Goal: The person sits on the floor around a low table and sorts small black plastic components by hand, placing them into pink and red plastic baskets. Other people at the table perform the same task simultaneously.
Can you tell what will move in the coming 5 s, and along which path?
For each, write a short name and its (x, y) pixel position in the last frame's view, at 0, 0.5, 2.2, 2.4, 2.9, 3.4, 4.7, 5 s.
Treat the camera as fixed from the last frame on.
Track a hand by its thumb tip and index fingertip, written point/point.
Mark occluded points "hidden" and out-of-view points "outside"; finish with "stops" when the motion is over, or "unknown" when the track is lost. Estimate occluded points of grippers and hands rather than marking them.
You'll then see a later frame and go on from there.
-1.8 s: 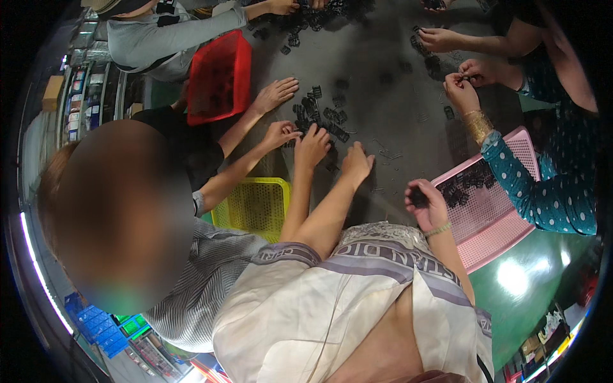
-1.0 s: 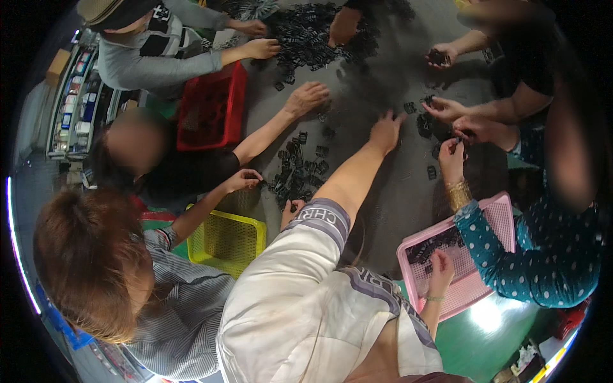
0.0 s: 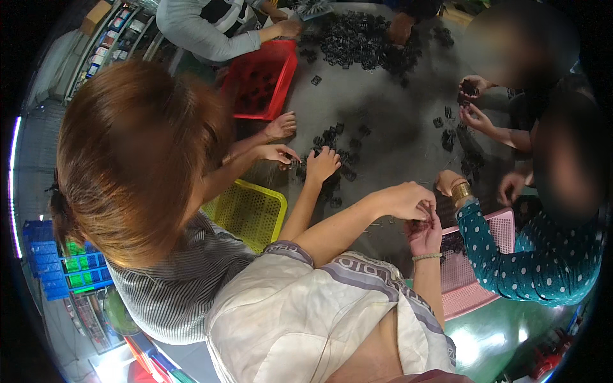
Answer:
black plastic clip: (421, 214) (453, 259) hidden hidden hidden hidden hidden hidden
black plastic clip: hidden hidden (382, 179) (385, 183) (418, 232) (420, 237) (416, 233) hidden
black plastic clip: hidden hidden hidden hidden hidden (383, 191) (407, 181) (418, 202)
left hand: (423, 216)/(430, 207) (364, 150)/(361, 126) (384, 187)/(383, 181) (389, 188)/(387, 183) (397, 199)/(399, 183) (377, 197)/(382, 188) (410, 188)/(403, 185) (416, 208)/(411, 202)
right hand: (433, 210)/(422, 208) (461, 248)/(457, 245) (437, 234)/(437, 231) (432, 233)/(432, 229) (428, 214)/(417, 218) (423, 216)/(416, 221) (419, 213)/(413, 214) (421, 204)/(422, 204)

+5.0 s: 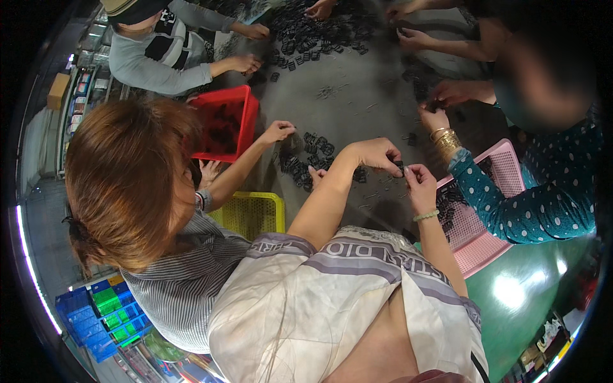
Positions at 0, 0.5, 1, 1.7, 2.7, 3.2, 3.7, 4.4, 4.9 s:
black plastic clip: hidden hidden (395, 158) hidden (402, 186) (406, 178) hidden hidden hidden
black plastic clip: hidden hidden hidden hidden hidden hidden hidden (399, 169) (450, 206)
left hand: (398, 174)/(392, 169) (399, 165)/(396, 170) (398, 152)/(395, 159) (383, 169)/(380, 162) (404, 181)/(404, 179) (399, 167)/(397, 167) (409, 173)/(417, 164) (397, 181)/(404, 157) (363, 187)/(362, 171)
right hand: (404, 168)/(405, 167) (414, 171)/(410, 169) (415, 180)/(415, 174) (466, 218)/(466, 214) (411, 192)/(403, 193) (416, 182)/(410, 173) (445, 185)/(442, 182) (408, 178)/(405, 171) (454, 192)/(450, 190)

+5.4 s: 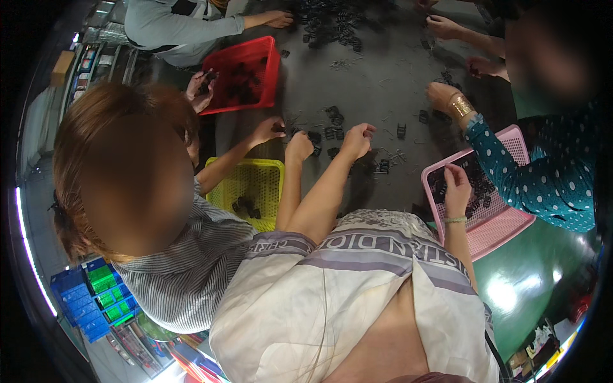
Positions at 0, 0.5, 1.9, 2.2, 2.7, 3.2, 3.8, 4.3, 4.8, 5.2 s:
black plastic clip: (368, 135) (414, 159) hidden hidden hidden hidden hidden hidden hidden hidden
black plastic clip: hidden hidden (400, 126) (421, 121) (428, 131) hidden hidden hidden hidden hidden
black plastic clip: hidden hidden hidden hidden hidden hidden (350, 132) (360, 141) (371, 150) (373, 151)
left hand: (368, 140)/(375, 131) (425, 146)/(431, 138) (399, 130)/(397, 122) (415, 129)/(415, 121) (431, 140)/(429, 132) (349, 115)/(345, 103) (360, 122)/(358, 118) (375, 148)/(371, 142) (374, 153)/(372, 146) (372, 151)/(370, 149)
right hand: (447, 170)/(447, 165) (421, 164)/(419, 162) (424, 159)/(425, 149) (448, 164)/(447, 160) (460, 174)/(458, 171) (465, 180)/(460, 178) (448, 172)/(446, 170) (412, 162)/(411, 159) (384, 176)/(385, 160) (388, 174)/(393, 168)

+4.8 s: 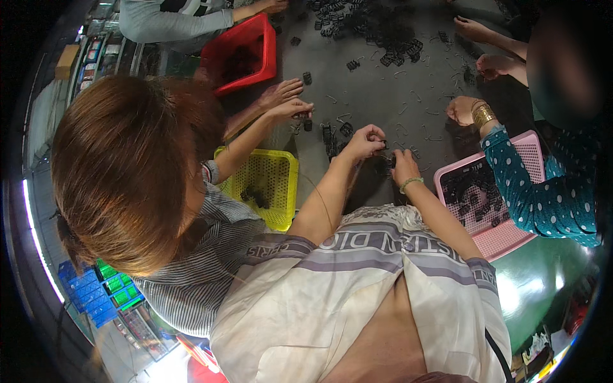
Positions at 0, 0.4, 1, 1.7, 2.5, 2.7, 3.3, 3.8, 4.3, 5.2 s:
black plastic clip: (382, 144) (384, 145) (379, 140) (391, 129) (415, 125) (419, 122) (433, 141) (436, 136) (436, 142) hidden
black plastic clip: (392, 161) (398, 162) (403, 152) (420, 145) (416, 148) (417, 144) (431, 153) (436, 150) hidden hidden
left hand: (385, 146)/(383, 139) (382, 145)/(381, 142) (378, 140)/(376, 136) (389, 129)/(390, 124) (411, 123)/(413, 118) (418, 119)/(421, 115) (430, 130)/(427, 124) (427, 145)/(423, 137) (427, 142)/(429, 137) (433, 125)/(433, 119)
right hand: (394, 170)/(396, 154) (398, 169)/(404, 162) (405, 149)/(409, 148) (422, 141)/(423, 141) (420, 143)/(418, 141) (423, 140)/(419, 138) (436, 142)/(433, 138) (438, 135)/(436, 131) (437, 145)/(432, 133) (435, 135)/(434, 136)

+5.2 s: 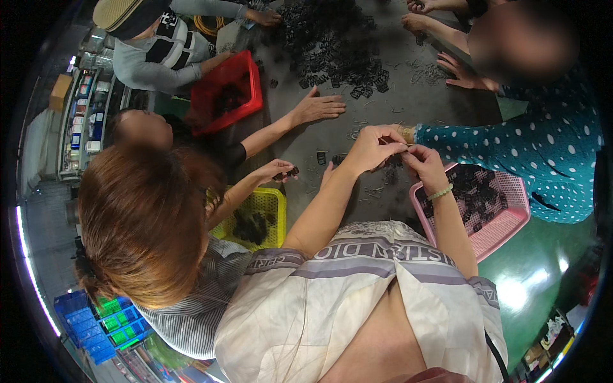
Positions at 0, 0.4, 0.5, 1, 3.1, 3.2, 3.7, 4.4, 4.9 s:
left hand: (401, 146)/(400, 141) (390, 153)/(388, 143) (397, 159)/(396, 149) (410, 161)/(409, 157) (402, 155)/(405, 147) (402, 154)/(403, 146) (399, 144)/(399, 143) (400, 141)/(395, 141) (397, 154)/(395, 147)
right hand: (404, 155)/(404, 156) (420, 151)/(416, 152) (419, 150)/(415, 151) (422, 153)/(419, 152) (423, 143)/(425, 144) (424, 143)/(425, 145) (453, 159)/(457, 161) (410, 152)/(410, 150) (418, 143)/(413, 146)

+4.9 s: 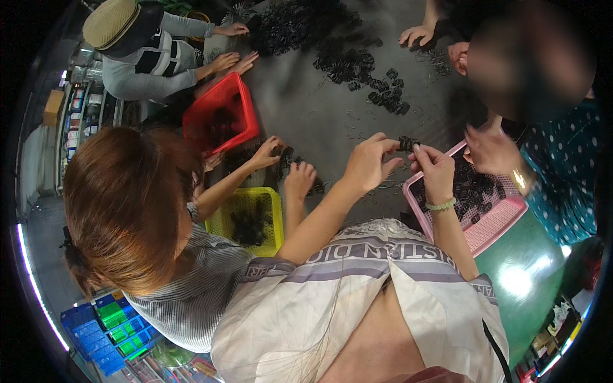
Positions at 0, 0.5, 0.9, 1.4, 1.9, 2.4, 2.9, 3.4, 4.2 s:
black plastic clip: hidden (399, 158) (397, 156) (400, 163) (439, 180) hidden hidden hidden hidden
black plastic clip: hidden hidden hidden hidden (374, 139) (390, 148) (387, 141) (386, 140) hidden
left hand: (395, 159)/(393, 152) (401, 154)/(400, 149) (396, 152)/(395, 151) (393, 151)/(392, 150) (371, 148)/(370, 137) (385, 154)/(390, 150) (385, 153)/(385, 151) (388, 149)/(386, 148) (366, 139)/(356, 129)
right hand: (417, 147)/(411, 150) (425, 152)/(426, 154) (419, 172)/(421, 144) (404, 164)/(400, 154) (438, 184)/(441, 175) (399, 156)/(398, 146) (395, 143)/(395, 144) (393, 142)/(393, 143) (432, 165)/(435, 167)

